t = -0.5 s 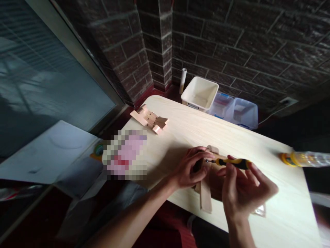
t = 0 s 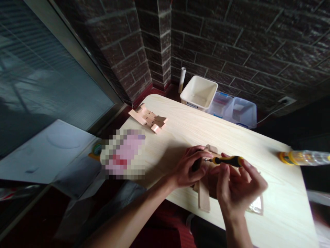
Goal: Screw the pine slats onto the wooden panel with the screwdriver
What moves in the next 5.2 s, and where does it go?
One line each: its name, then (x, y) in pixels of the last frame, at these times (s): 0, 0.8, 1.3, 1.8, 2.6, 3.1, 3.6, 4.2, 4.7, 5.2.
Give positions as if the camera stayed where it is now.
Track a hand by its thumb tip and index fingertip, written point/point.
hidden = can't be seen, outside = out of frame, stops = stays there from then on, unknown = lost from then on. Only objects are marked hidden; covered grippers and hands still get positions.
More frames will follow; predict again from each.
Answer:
plastic-wrapped wooden panel: (214, 183) (217, 183) (215, 183) (214, 182) (214, 182) (215, 182) (225, 181) (226, 180) (215, 182) (215, 182)
right hand: (220, 168)/(244, 162) (220, 166)/(249, 162) (218, 166)/(238, 160) (218, 166)/(237, 162) (218, 165)/(238, 163) (218, 166)/(239, 162) (213, 167)/(227, 155) (215, 167)/(229, 158) (218, 165)/(235, 156) (217, 165)/(234, 156)

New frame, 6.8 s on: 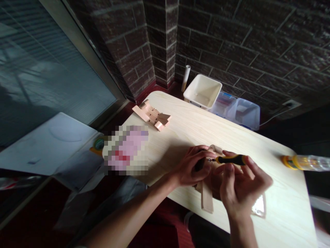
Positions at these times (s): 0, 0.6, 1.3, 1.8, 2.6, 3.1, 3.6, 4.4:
plastic-wrapped wooden panel: (219, 182) (220, 182) (221, 183) (223, 183) (224, 184) stops
right hand: (223, 169)/(248, 162) (223, 167)/(244, 158) (226, 167)/(240, 157) (227, 167)/(239, 156) (227, 168)/(238, 158) (228, 167)/(239, 157) (229, 172)/(231, 155) (238, 171)/(235, 157)

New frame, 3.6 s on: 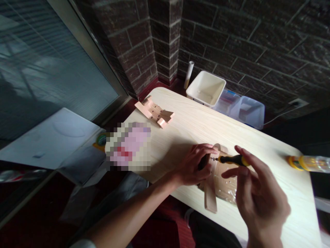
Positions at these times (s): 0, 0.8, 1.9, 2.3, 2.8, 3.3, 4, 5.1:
right hand: (235, 172)/(239, 155) (245, 171)/(243, 156) (242, 173)/(245, 161) (242, 170)/(248, 159) (232, 171)/(240, 161) (238, 173)/(236, 158) (234, 171)/(236, 156) (229, 167)/(234, 159)

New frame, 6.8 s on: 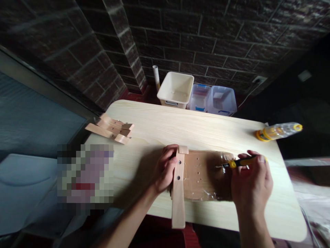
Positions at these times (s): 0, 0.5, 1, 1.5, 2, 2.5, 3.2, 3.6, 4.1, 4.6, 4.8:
yellow and black screwdriver: (240, 163) (208, 173) (196, 179) (176, 160) (177, 168) (180, 167) (183, 167) (184, 170) (243, 152) (240, 151) (240, 153)
plastic-wrapped wooden panel: (206, 176) (197, 167) (190, 162) (177, 168) (172, 180) (174, 191) (177, 190) (178, 190) (202, 174) (213, 177) (211, 177)
curved pine slat: (179, 186) (178, 188) (177, 189) (175, 188) (174, 190) (176, 192) (175, 191) (176, 191) (176, 189) (176, 188) (174, 186)
left hand: (176, 156)/(183, 152) (169, 147)/(182, 155) (172, 147)/(183, 157) (172, 146)/(183, 156) (169, 146)/(183, 154) (171, 148)/(183, 155) (170, 147)/(184, 154) (171, 147)/(184, 153) (171, 149)/(183, 152) (174, 165)/(178, 150) (175, 165)/(178, 150)
right hand: (262, 154)/(251, 154) (210, 169)/(208, 174) (193, 175)/(193, 178) (177, 165)/(179, 178) (179, 170)/(174, 175) (177, 172)/(182, 185) (178, 171)/(184, 174) (180, 172)/(186, 173) (246, 150)/(243, 158) (243, 153)/(237, 158) (245, 156)/(238, 158)

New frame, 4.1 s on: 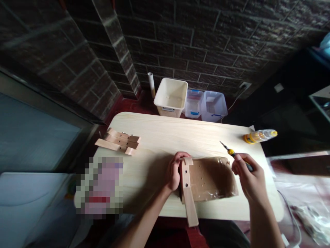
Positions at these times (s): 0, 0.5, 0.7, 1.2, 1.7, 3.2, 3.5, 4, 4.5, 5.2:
yellow and black screwdriver: (236, 157) (233, 155) (234, 156) (232, 155) (232, 156) (251, 158) (251, 159) (257, 161) (259, 161) (265, 163)
plastic-wrapped wooden panel: (210, 178) (212, 180) (211, 180) (204, 180) (206, 180) (218, 183) stops
curved pine slat: (188, 192) (197, 189) (194, 187) (178, 188) (190, 185) (270, 210) stops
curved pine slat: (111, 146) (111, 146) (111, 146) (111, 146) (111, 146) (103, 151) (154, 151) (213, 184) (205, 182) (209, 180)
left hand: (179, 158)/(189, 159) (184, 172)/(185, 158) (184, 171)/(185, 158) (166, 155)/(170, 158) (173, 163)/(173, 157) (121, 160)/(115, 154) (166, 203)/(166, 189) (231, 222)/(239, 216) (240, 190)/(238, 186) (194, 194)/(204, 191)
right hand: (238, 156)/(237, 162) (236, 157)/(232, 160) (238, 159)/(232, 160) (235, 158)/(230, 161) (235, 158)/(230, 159) (255, 161)/(249, 162) (255, 162)/(249, 164) (261, 164)/(255, 166) (263, 164)/(256, 166) (270, 165)/(262, 167)

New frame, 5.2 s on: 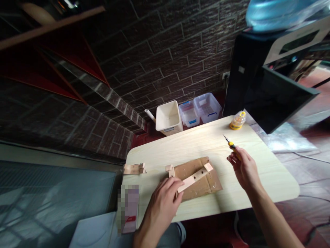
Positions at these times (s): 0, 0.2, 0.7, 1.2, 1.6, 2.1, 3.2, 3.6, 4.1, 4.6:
yellow and black screwdriver: (233, 147) (231, 146) (228, 146) (228, 146) (226, 147) (225, 147) (213, 148) (222, 147) (200, 147) (195, 155)
plastic-wrapped wooden panel: (196, 176) (196, 176) (196, 176) (196, 176) (196, 176) (196, 176) (198, 179) (202, 181) (200, 180) (198, 183)
curved pine slat: (172, 174) (172, 174) (172, 174) (172, 174) (172, 174) (172, 174) (172, 188) (174, 182) (169, 182) (169, 180)
curved pine slat: (194, 178) (194, 181) (194, 183) (185, 183) (184, 184) (183, 189) (188, 190) (192, 189) stops
left hand: (178, 193)/(186, 188) (184, 206)/(193, 202) (193, 209)/(206, 198) (180, 204)/(193, 190) (179, 207)/(191, 190) (174, 202)/(168, 177) (180, 168)/(178, 163) (171, 172)/(177, 166) (171, 168)/(180, 167) (173, 172)/(180, 168)
right hand: (235, 147)/(234, 151) (233, 148)/(232, 151) (231, 148)/(230, 151) (231, 147)/(229, 150) (228, 148)/(227, 151) (227, 148)/(227, 151) (215, 151)/(213, 152) (223, 149)/(223, 141) (193, 168)/(192, 157) (191, 169)/(188, 166)

